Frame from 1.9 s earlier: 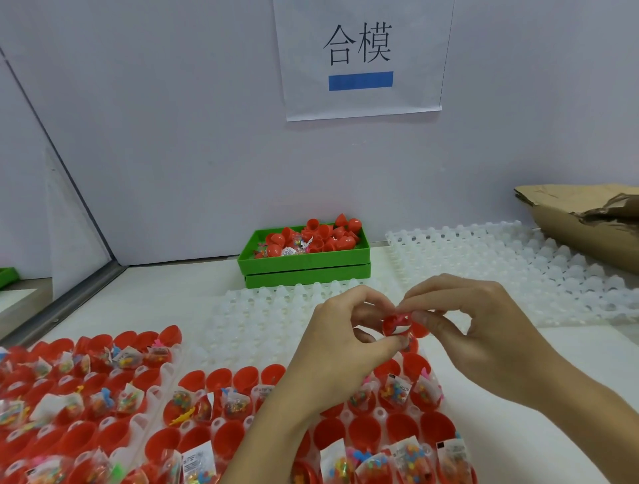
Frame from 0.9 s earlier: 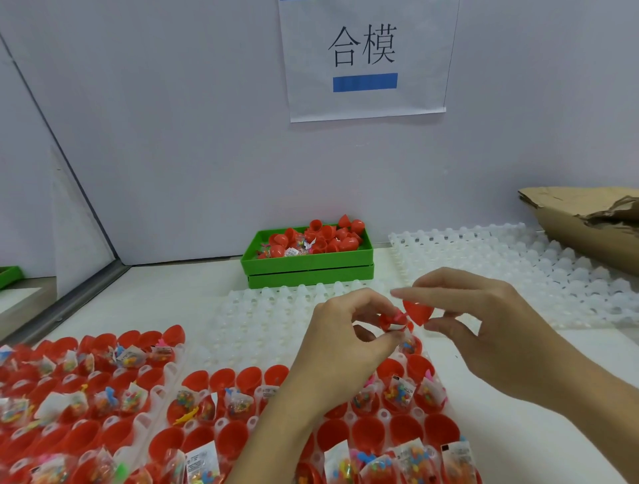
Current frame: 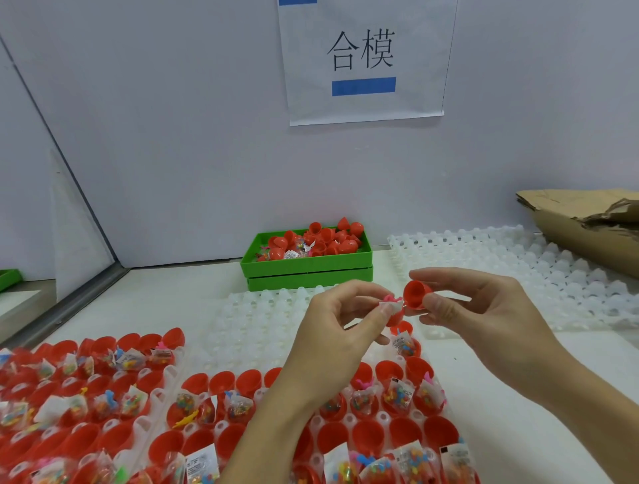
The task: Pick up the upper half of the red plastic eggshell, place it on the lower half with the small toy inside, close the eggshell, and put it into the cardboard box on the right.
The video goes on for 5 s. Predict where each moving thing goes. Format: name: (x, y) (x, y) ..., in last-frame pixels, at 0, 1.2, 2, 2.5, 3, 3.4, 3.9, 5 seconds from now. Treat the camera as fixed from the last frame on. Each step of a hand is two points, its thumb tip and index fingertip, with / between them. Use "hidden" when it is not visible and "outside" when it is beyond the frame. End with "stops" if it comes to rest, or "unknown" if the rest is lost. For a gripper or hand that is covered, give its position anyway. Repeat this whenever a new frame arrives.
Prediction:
red plastic eggshell with toy inside: (405, 302) (405, 310) (400, 304) (403, 306) (399, 310) (399, 313) (402, 318) (399, 312)
left hand: (392, 304)/(396, 300) (394, 307)/(401, 306) (399, 317)/(399, 284) (404, 320)/(403, 283) (395, 316)/(400, 290) (390, 318)/(400, 290) (377, 319)/(397, 299) (410, 316)/(418, 305)
right hand: (425, 301)/(413, 274) (403, 325)/(399, 295) (406, 320)/(395, 289) (404, 323)/(403, 295) (408, 328)/(396, 295) (403, 324)/(394, 299) (405, 327)/(391, 306) (404, 306)/(374, 302)

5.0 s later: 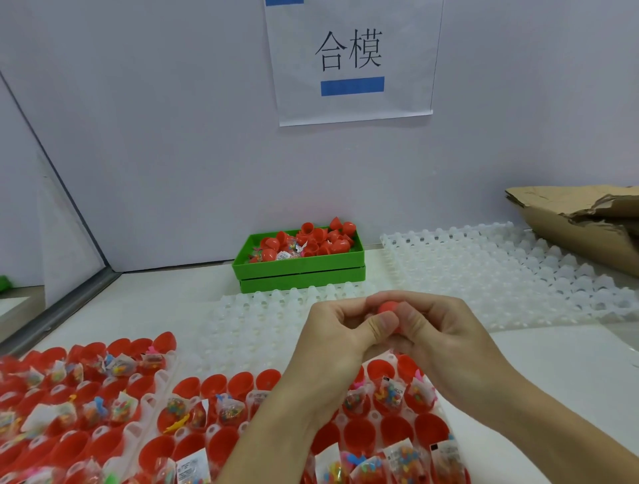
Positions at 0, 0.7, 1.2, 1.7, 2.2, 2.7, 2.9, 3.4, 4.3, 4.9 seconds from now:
red plastic eggshell with toy inside: (388, 310) (397, 309) (388, 300) (393, 298) (391, 293) (393, 292) (393, 293) (388, 296) (393, 300) (372, 299)
left hand: (399, 315)/(407, 303) (413, 326)/(403, 279) (392, 309)/(385, 286) (388, 297)/(392, 299) (387, 289)/(386, 274) (393, 298)/(391, 276) (396, 299)/(394, 280) (385, 292)/(398, 304) (400, 311)/(393, 280) (394, 313)/(371, 281)
right hand: (393, 305)/(363, 302) (405, 297)/(389, 293) (400, 297)/(393, 288) (412, 288)/(392, 289) (393, 305)/(396, 284) (408, 294)/(398, 287) (410, 293)/(401, 295) (397, 306)/(389, 284) (404, 300)/(398, 289) (375, 315)/(375, 279)

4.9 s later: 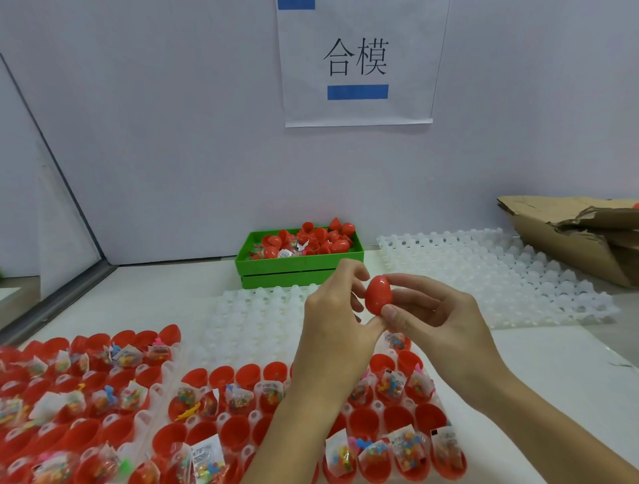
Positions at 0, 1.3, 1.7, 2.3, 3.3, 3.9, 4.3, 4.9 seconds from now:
red plastic eggshell with toy inside: (397, 340) (397, 340) (397, 340) (397, 340) (386, 321) (364, 304) (368, 308) (378, 322)
left hand: (398, 309)/(379, 279) (379, 283)/(381, 269) (364, 293)/(380, 286) (358, 306)/(365, 305) (386, 340)/(365, 289) (375, 316)/(362, 305) (379, 322)/(366, 303) (396, 335)/(386, 316)

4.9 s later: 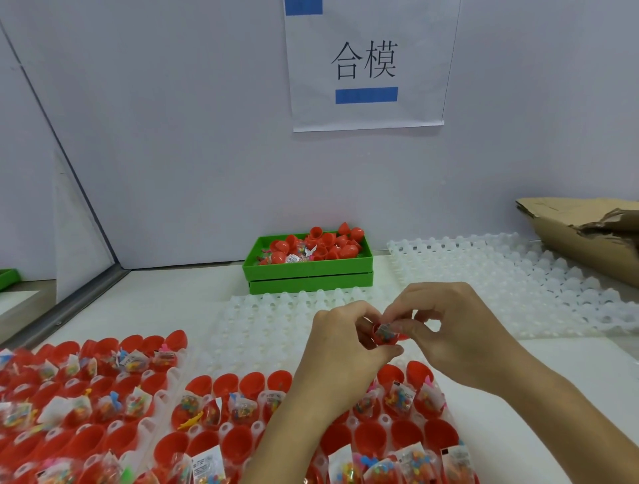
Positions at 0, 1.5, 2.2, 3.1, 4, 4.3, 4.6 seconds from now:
red plastic eggshell with toy inside: (385, 332) (394, 316) (394, 305) (395, 301) (398, 295) (395, 298) (389, 303)
left hand: (405, 346)/(394, 326) (399, 337)/(388, 302) (405, 321)/(392, 296) (379, 302)/(386, 296) (381, 298)/(387, 289) (381, 296)/(387, 294) (383, 300)/(380, 299)
right hand: (392, 322)/(375, 325) (397, 330)/(397, 304) (396, 316)/(391, 292) (395, 308)/(390, 288) (397, 306)/(392, 285) (394, 309)/(389, 288) (386, 315)/(382, 295)

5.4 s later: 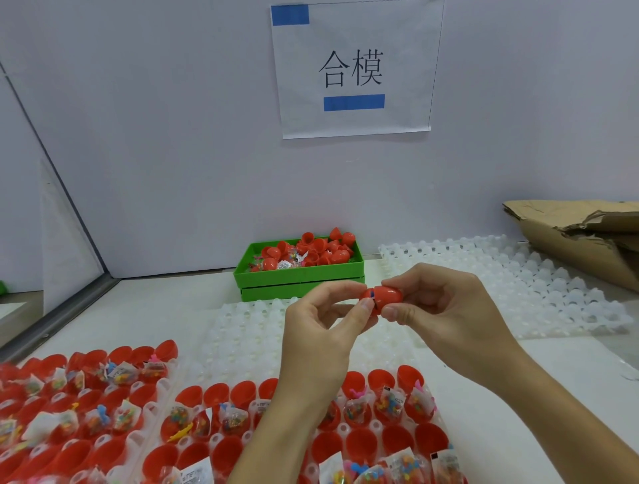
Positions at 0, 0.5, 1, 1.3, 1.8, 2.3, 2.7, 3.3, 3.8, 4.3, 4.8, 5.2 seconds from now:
red plastic eggshell with toy inside: (380, 299) (379, 299) (380, 302) (380, 301) (380, 303) (377, 303) (375, 308) (369, 313) (377, 301) (370, 305) (374, 309) (356, 309)
left hand: (369, 299)/(370, 289) (377, 306)/(372, 283) (379, 311)/(380, 286) (378, 309)/(379, 289) (377, 310)/(378, 288) (371, 311)/(375, 291) (367, 314)/(378, 298) (356, 316)/(372, 306) (396, 315)/(365, 271) (372, 307)/(380, 289) (366, 294)/(387, 310) (379, 311)/(361, 299)
right hand: (383, 313)/(379, 291) (380, 319)/(376, 290) (382, 316)/(377, 291) (379, 312)/(378, 292) (379, 312)/(378, 292) (377, 311)/(377, 294) (375, 317)/(375, 300) (377, 318)/(362, 296) (384, 292)/(363, 290) (370, 298)/(348, 297) (356, 330)/(352, 286) (372, 299)/(365, 283)

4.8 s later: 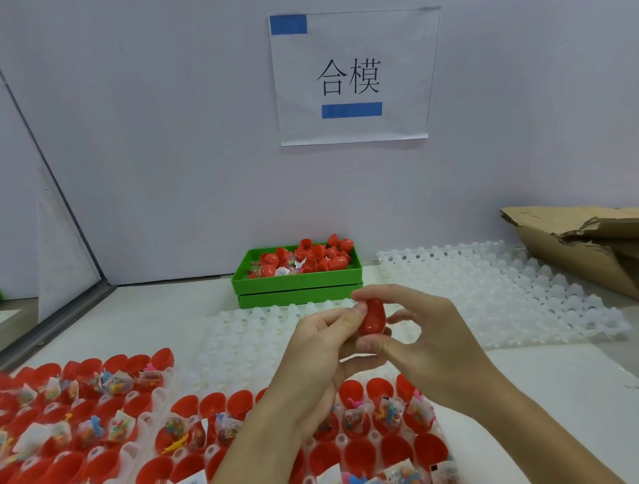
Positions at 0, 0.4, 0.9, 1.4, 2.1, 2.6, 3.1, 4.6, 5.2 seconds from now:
red plastic eggshell with toy inside: (372, 317) (354, 317) (367, 308) (363, 313) (357, 315) (356, 312) (350, 322) (546, 205) hidden
left hand: (364, 302)/(386, 318) (378, 319)/(359, 307) (377, 313)/(369, 297) (387, 327)/(367, 307) (367, 325)/(366, 290) (367, 325)/(360, 283) (364, 329)/(356, 290) (388, 326)/(342, 269) (349, 316)/(356, 323)
right hand: (354, 338)/(350, 294) (371, 307)/(363, 291) (378, 305)/(372, 287) (366, 315)/(358, 298) (370, 322)/(351, 298) (362, 315)/(351, 300) (346, 330)/(346, 310) (526, 233)/(510, 210) (436, 261)/(423, 264)

